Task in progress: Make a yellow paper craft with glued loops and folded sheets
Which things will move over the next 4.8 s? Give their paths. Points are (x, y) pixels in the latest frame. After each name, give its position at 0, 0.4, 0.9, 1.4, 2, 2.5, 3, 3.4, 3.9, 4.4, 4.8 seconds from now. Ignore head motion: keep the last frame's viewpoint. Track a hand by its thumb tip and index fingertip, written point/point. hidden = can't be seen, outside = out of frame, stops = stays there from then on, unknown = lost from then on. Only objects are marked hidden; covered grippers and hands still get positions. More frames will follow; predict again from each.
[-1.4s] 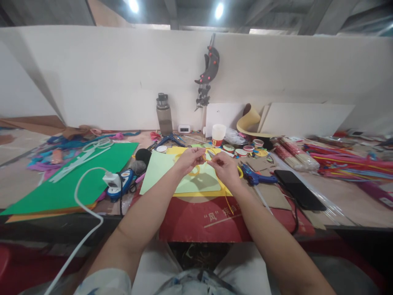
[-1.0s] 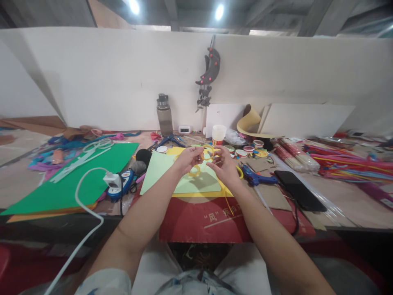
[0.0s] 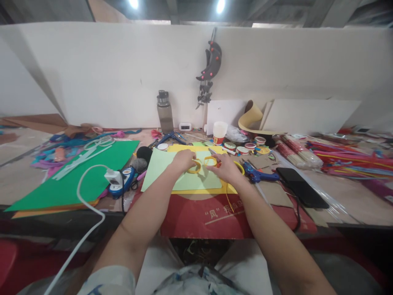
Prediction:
large yellow paper loop: hidden hidden (208, 165) (205, 157) (198, 150) (207, 151) (201, 151) (196, 146) (191, 145) (193, 151) (215, 153)
small yellow paper loop: (211, 162) (207, 170) stops
small yellow paper loop: (194, 166) (197, 155) (201, 159) (184, 156) (191, 176) stops
red and yellow scissors: (233, 165) (233, 165) (233, 165) (233, 165) (233, 165) (227, 164) (223, 164) (221, 164) (221, 158) (215, 150) (231, 151)
left hand: (196, 165)/(194, 162) (192, 153)/(193, 154) (202, 155)/(198, 155) (183, 151)/(181, 149) (192, 147)/(191, 147) (202, 140)/(203, 143) (209, 148)/(205, 150) (200, 143)/(199, 144) (198, 140)/(196, 141) (202, 146)/(199, 144) (199, 144)/(195, 142)
right hand: (207, 166)/(210, 157) (206, 177)/(207, 164) (208, 166)/(205, 164) (209, 164)/(208, 164) (207, 161)/(204, 160) (212, 153)/(212, 154) (211, 153)/(209, 155) (224, 162)/(225, 159) (228, 164)/(229, 153) (206, 157)/(211, 143) (214, 155)/(224, 143)

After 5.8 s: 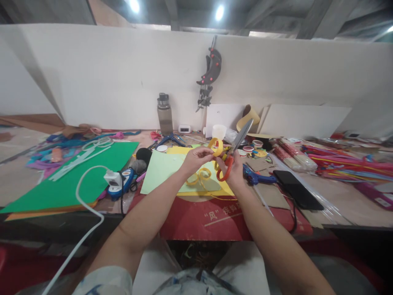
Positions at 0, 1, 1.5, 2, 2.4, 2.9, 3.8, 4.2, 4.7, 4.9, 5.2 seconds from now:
large yellow paper loop: (216, 147) (216, 147) (215, 147) (215, 150) (209, 155) (197, 152) (189, 148) (201, 147) (201, 152) (199, 151) (195, 148)
red and yellow scissors: (230, 154) (232, 155) (233, 155) (235, 156) (229, 158) (223, 160) (213, 163) (225, 166) (223, 172) stops
left hand: (216, 156)/(213, 154) (215, 156)/(212, 155) (212, 151)/(211, 151) (213, 151)/(214, 147) (218, 159)/(215, 159) (204, 145)/(200, 144) (198, 142)/(191, 140) (197, 142)/(190, 143) (203, 146)/(195, 143) stops
right hand: (215, 158)/(223, 145) (216, 158)/(224, 148) (221, 157)/(227, 148) (224, 152)/(228, 150) (217, 156)/(219, 150) unknown

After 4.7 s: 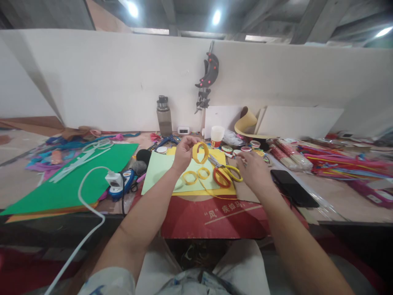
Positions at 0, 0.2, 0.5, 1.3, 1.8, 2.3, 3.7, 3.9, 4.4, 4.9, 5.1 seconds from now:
blue hot glue gun: (254, 174) (254, 174) (249, 174) (258, 158) (235, 150) (233, 153) (231, 155) stops
left hand: (203, 146)/(194, 144) (203, 144)/(194, 143) (203, 144)/(196, 143) (210, 151)/(204, 151) (203, 146)/(198, 144) (201, 148)/(200, 147) (205, 151)/(204, 151) stops
right hand: (238, 158)/(237, 157) (249, 170)/(254, 169) (255, 176)/(251, 171) (254, 167)/(252, 154) (226, 159)/(223, 158) (224, 167)/(220, 168) stops

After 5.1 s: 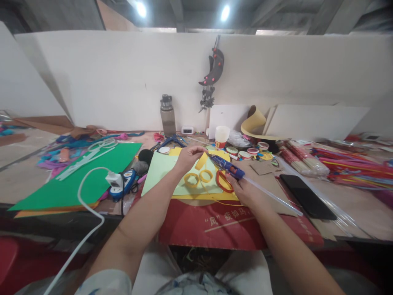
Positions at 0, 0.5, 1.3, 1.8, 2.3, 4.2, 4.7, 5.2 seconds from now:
large yellow paper loop: (201, 161) (201, 160) (201, 160) (202, 161) (203, 161) (203, 158) (209, 162) (211, 166)
blue hot glue gun: (228, 166) (228, 167) (231, 166) (231, 166) (233, 166) (256, 174) stops
left hand: (205, 154)/(207, 153) (203, 153)/(206, 152) (206, 152)/(206, 152) (208, 154)/(207, 152) (208, 154)/(207, 152) (208, 152)/(206, 149) (214, 154)/(211, 152) (216, 159)/(214, 157)
right hand: (227, 174)/(224, 169) (227, 174)/(224, 168) (228, 173)/(224, 170) (228, 174)/(225, 171) (230, 172)/(227, 172) (259, 172)/(261, 175) (229, 162)/(228, 160) (218, 159)/(219, 159)

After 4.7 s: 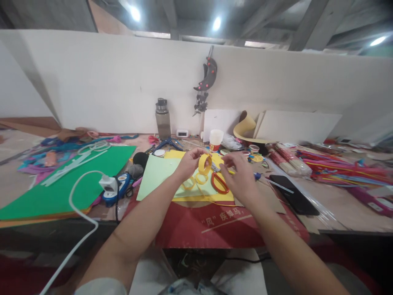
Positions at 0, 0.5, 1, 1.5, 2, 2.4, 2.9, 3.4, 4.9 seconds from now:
large yellow paper loop: (205, 164) (207, 168) (209, 171) (209, 174) (208, 175) (209, 172) (209, 172) (209, 172) (199, 159)
left hand: (210, 157)/(207, 155) (213, 161)/(210, 159) (213, 163)/(211, 160) (214, 167)/(210, 164) (215, 171)/(210, 167) (214, 166)/(211, 163) (212, 166)/(210, 164) (214, 165)/(212, 162) (207, 153)/(206, 155)
right hand: (224, 164)/(223, 162) (214, 161)/(215, 162) (216, 163)/(217, 165) (214, 166)/(217, 165) (214, 169)/(216, 169) (216, 167)/(216, 168) (216, 167)/(217, 168) (216, 165)/(218, 167) (218, 162)/(221, 165)

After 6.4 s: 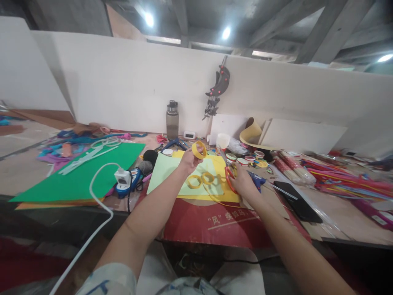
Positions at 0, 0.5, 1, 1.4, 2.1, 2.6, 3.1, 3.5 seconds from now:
large yellow paper loop: (199, 150) (197, 149) (184, 140) (198, 149) (202, 151) (201, 152) (199, 150) (203, 154)
red and yellow scissors: (228, 168) (230, 159) (231, 163) (222, 166) (221, 169) stops
left hand: (207, 147)/(200, 149) (201, 144)/(197, 146) (188, 134)/(184, 136) (202, 141)/(197, 142) (206, 145)/(201, 144) (205, 145)/(200, 145) (204, 145)/(199, 144) (206, 150)/(202, 147)
right hand: (228, 176)/(231, 163) (222, 167)/(226, 151) (222, 163)/(222, 156) (216, 168)/(215, 161) (216, 170)/(213, 163) (215, 170)/(212, 165) (216, 170)/(212, 167) (215, 169)/(213, 163)

